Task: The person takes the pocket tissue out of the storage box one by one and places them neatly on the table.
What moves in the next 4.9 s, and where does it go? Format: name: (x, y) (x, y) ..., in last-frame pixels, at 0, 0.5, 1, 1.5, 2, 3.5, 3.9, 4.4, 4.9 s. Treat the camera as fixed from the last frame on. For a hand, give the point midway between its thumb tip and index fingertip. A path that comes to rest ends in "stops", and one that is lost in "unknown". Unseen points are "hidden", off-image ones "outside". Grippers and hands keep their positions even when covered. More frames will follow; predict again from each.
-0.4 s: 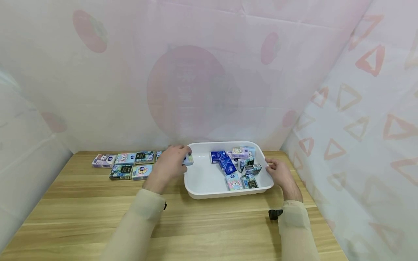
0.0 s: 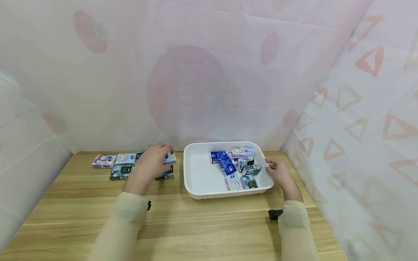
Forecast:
light blue cartoon tissue pack: (169, 158) (150, 160) (131, 162) (114, 166) (102, 168) (105, 172) (99, 170) stops
left hand: (167, 157) (149, 160) (131, 162) (112, 165) (100, 169) (102, 171) (104, 167) (129, 159) (152, 154)

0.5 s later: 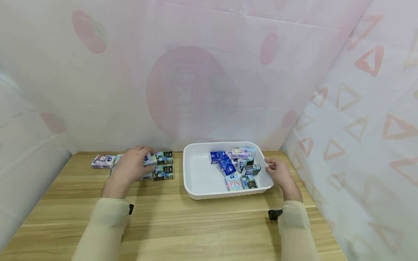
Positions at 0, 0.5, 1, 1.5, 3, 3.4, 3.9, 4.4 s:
light blue cartoon tissue pack: (150, 160) (130, 162) (113, 166) (101, 169) (104, 172) (98, 171) stops
left hand: (148, 160) (130, 162) (112, 166) (100, 169) (101, 171) (103, 168) (128, 159) (151, 155)

